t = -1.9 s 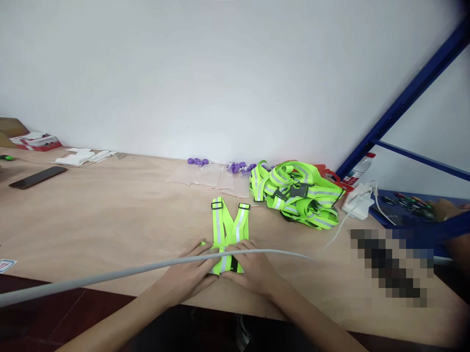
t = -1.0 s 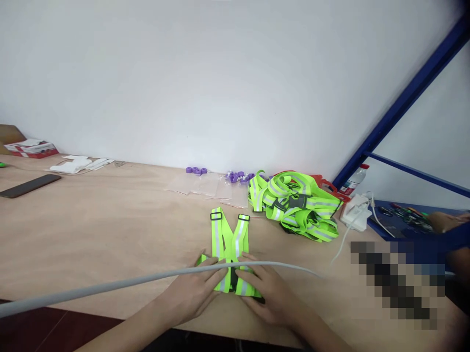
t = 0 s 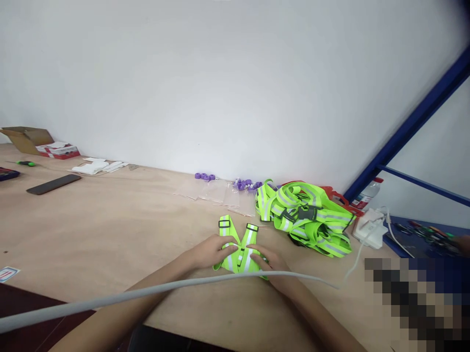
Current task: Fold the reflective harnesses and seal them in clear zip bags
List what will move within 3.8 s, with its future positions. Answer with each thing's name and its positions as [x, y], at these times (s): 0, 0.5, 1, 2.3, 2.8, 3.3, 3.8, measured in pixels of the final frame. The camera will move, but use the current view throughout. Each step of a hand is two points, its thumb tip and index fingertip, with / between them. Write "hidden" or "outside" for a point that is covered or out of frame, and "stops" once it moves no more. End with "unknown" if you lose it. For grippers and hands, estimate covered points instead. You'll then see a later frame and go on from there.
neon green reflective harness: [239, 252] [240, 250] [238, 250] [244, 262] [239, 257] stops
left hand: [238, 246]/[235, 253] [238, 245]/[236, 245] [237, 269]/[236, 254] [244, 254]/[252, 246] [241, 242]/[232, 235] [223, 232]/[223, 233] unknown
right hand: [250, 253]/[244, 247] [249, 248]/[246, 250] [251, 268]/[240, 251] [250, 255]/[245, 257] [249, 243]/[249, 250] [252, 243]/[249, 248] [256, 242]/[254, 252]

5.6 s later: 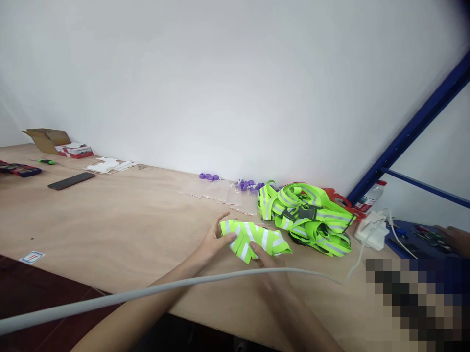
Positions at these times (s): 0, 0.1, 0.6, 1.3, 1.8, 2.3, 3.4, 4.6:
neon green reflective harness: [253, 239] [256, 239] [252, 242] [247, 252] [243, 244] [251, 246] [258, 262] [236, 295]
clear zip bag: [196, 189] [196, 189] [196, 189] [196, 189] [196, 189] [196, 189] [206, 220] [261, 247]
left hand: [236, 231]/[231, 213] [232, 234]/[231, 223] [247, 239]/[245, 235] [251, 254]/[246, 238] [247, 244]/[245, 229] [207, 212]/[211, 203] [207, 226]/[204, 229] [250, 266]/[275, 255]
right hand: [250, 240]/[253, 228] [253, 238]/[256, 227] [255, 249]/[260, 230] [256, 259]/[254, 234] [253, 252]/[252, 236] [264, 261]/[252, 255] [274, 276]/[260, 261] [250, 304]/[237, 290]

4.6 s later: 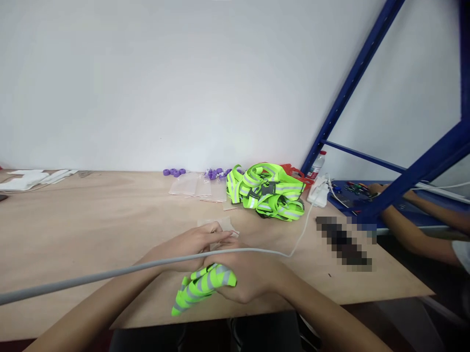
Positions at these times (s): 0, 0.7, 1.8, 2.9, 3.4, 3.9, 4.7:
neon green reflective harness: [204, 286] [218, 286] [243, 254] [250, 233] [233, 248] [236, 251] [247, 254]
clear zip bag: [222, 233] [220, 232] [201, 224] [220, 198] [212, 204] [218, 215] [234, 222]
left hand: [217, 253]/[239, 236] [208, 245]/[232, 232] [219, 238]/[230, 231] [203, 254]/[204, 245] [226, 231]/[227, 229] [213, 237]/[225, 231] [220, 255]/[229, 261]
right hand: [219, 288]/[205, 280] [237, 292]/[225, 270] [253, 269]/[241, 262] [251, 244]/[261, 230] [240, 257]/[242, 243] [247, 259]/[242, 254] [251, 265]/[236, 267]

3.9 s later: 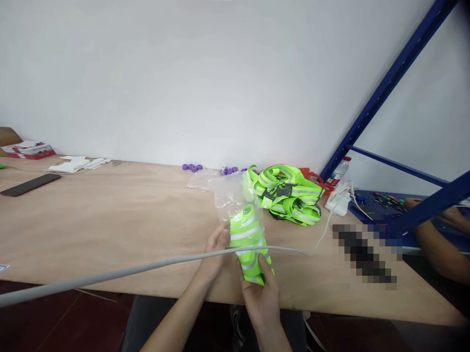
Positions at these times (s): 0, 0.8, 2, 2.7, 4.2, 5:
neon green reflective harness: [250, 244] [260, 249] [223, 233] [220, 231] [241, 247] [243, 245]
clear zip bag: [237, 207] [255, 215] [212, 217] [221, 231] [241, 248] [243, 247]
left hand: [229, 228]/[240, 225] [234, 245]/[242, 252] [231, 239]/[228, 232] [226, 243]/[232, 241] [231, 223]/[228, 223] [247, 234]/[245, 225]
right hand: [259, 254]/[254, 249] [263, 259]/[248, 259] [239, 258]/[240, 250] [251, 255]/[240, 245] [248, 249]/[243, 244] [260, 236]/[254, 236]

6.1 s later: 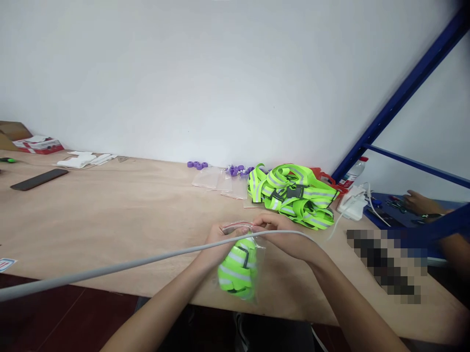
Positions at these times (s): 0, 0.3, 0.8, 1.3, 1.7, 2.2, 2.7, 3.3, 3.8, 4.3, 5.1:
neon green reflective harness: [239, 267] [233, 257] [229, 242] [238, 251] [240, 255] [239, 255] [239, 258] [240, 261] [240, 272] stops
clear zip bag: [239, 264] [234, 255] [229, 239] [240, 248] [240, 252] [240, 252] [240, 255] [241, 258] [240, 270] stops
left hand: [251, 229]/[255, 227] [246, 220]/[248, 222] [231, 208]/[234, 212] [235, 213]/[236, 221] [235, 217]/[233, 225] [235, 216]/[228, 226] [235, 217]/[230, 225] [237, 220]/[233, 224] [242, 227]/[237, 233] [241, 228]/[237, 236] [245, 227]/[238, 237]
right hand: [250, 228]/[253, 234] [244, 220]/[246, 224] [246, 210]/[246, 214] [248, 214]/[249, 220] [246, 215]/[247, 221] [246, 216]/[248, 224] [245, 218]/[249, 224] [245, 220]/[245, 227] [235, 226]/[242, 233] stops

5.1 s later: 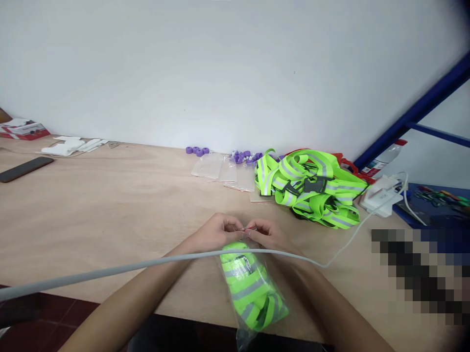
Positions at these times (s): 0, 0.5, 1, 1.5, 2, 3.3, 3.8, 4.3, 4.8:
neon green reflective harness: [251, 288] [252, 287] [253, 266] [241, 254] [235, 259] [245, 267] [239, 267] [245, 269] [243, 273]
clear zip bag: [250, 286] [251, 285] [253, 264] [241, 251] [235, 256] [245, 264] [239, 264] [245, 266] [244, 270]
left hand: [254, 234]/[245, 242] [251, 233]/[243, 242] [242, 226]/[242, 229] [242, 213]/[245, 219] [245, 215]/[245, 222] [248, 222]/[250, 223] [246, 220]/[249, 227] [248, 224]/[248, 227] [251, 225]/[247, 229]
right hand: [242, 230]/[248, 239] [243, 231]/[247, 238] [252, 220]/[254, 226] [254, 217]/[257, 224] [248, 220]/[251, 227] [250, 221]/[252, 228] [247, 223]/[251, 230] [249, 225]/[253, 229] [249, 228]/[252, 234]

